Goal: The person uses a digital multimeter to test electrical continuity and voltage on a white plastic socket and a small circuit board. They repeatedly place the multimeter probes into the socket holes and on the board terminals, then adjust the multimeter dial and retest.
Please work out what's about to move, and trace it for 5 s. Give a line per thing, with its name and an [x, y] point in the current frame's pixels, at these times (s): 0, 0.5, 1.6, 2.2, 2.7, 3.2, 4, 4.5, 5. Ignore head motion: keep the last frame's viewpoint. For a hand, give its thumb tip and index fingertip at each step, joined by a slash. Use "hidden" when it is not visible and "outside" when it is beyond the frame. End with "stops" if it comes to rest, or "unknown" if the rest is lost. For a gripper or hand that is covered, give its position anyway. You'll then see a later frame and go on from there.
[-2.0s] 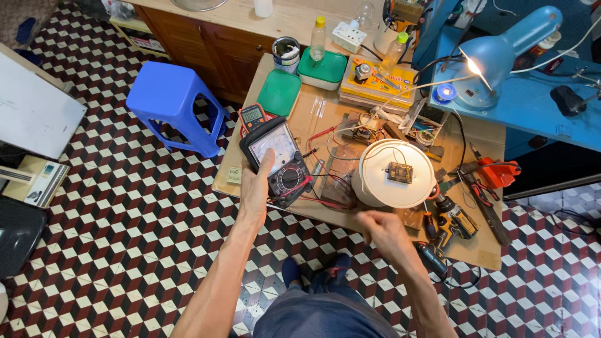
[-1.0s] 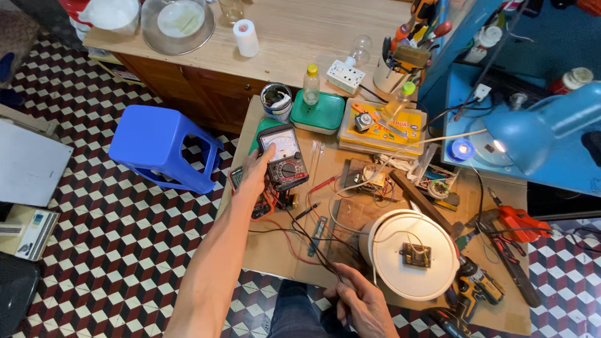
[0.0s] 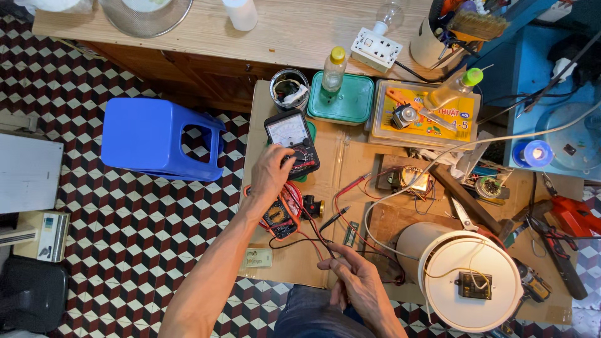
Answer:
red test probe with lead: hidden hidden hidden hidden hidden outside [494, 337] [488, 324] [470, 318]
black test probe with lead: hidden hidden hidden hidden hidden hidden [574, 320] [594, 320] [559, 304]
left hand: [292, 158]/[288, 151] [299, 162]/[289, 163] [325, 281]/[327, 265] [376, 235]/[396, 235] [398, 274]/[381, 265] outside outside/[505, 332] [510, 330]/[501, 312] [492, 312]/[482, 302]
right hand: [336, 259]/[331, 248] [330, 257]/[325, 246] [349, 258]/[346, 240] outside outside outside [573, 332]/[570, 318] [586, 320]/[593, 306] [562, 310]/[561, 296]

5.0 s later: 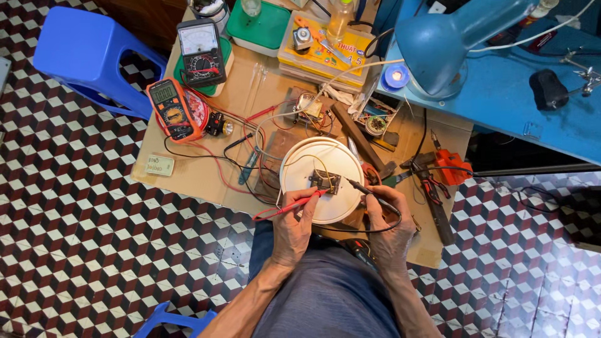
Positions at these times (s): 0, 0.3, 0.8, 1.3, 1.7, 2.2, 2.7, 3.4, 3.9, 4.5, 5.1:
red test probe with lead: [297, 203] [300, 201] [308, 203] [305, 203] [308, 203] [307, 203] [315, 206] [311, 209] [311, 204] [310, 204] [316, 207]
black test probe with lead: [370, 193] [372, 192] [370, 192] [363, 189] [362, 190] [359, 188] [361, 188] [357, 187] [352, 188] stops
right hand: [370, 197]/[374, 188] [373, 195]/[374, 187] [371, 196]/[372, 188] [368, 196]/[368, 187] [363, 194]/[363, 186] [360, 194]/[361, 186] [365, 193]/[366, 184] [358, 190]/[362, 182] [353, 194]/[357, 185] [348, 195]/[353, 186] [346, 192]/[350, 184]

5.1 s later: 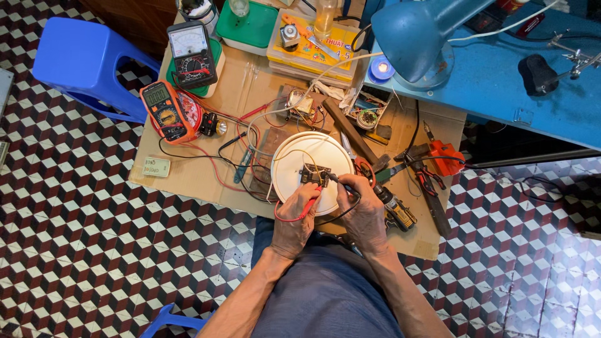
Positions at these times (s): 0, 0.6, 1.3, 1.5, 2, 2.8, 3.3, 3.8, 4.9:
red test probe with lead: [310, 203] [309, 202] [310, 202] [310, 202] [310, 204] [312, 205] [320, 206] [275, 156] outside
black test probe with lead: [344, 184] [346, 182] [341, 185] [340, 184] [340, 182] [341, 183] [349, 186] [381, 182] outside
left hand: [319, 198]/[315, 190] [317, 196]/[315, 189] [319, 196]/[316, 188] [319, 197]/[316, 189] [319, 197]/[317, 190] [320, 198]/[316, 190] [328, 201]/[322, 196] [289, 156]/[289, 156] outside
right hand: [340, 188]/[343, 179] [342, 183]/[346, 178] [335, 186]/[338, 178] [334, 185]/[337, 178] [335, 186]/[339, 179] [338, 186]/[342, 178] [345, 189]/[349, 182] [376, 180]/[383, 174] outside

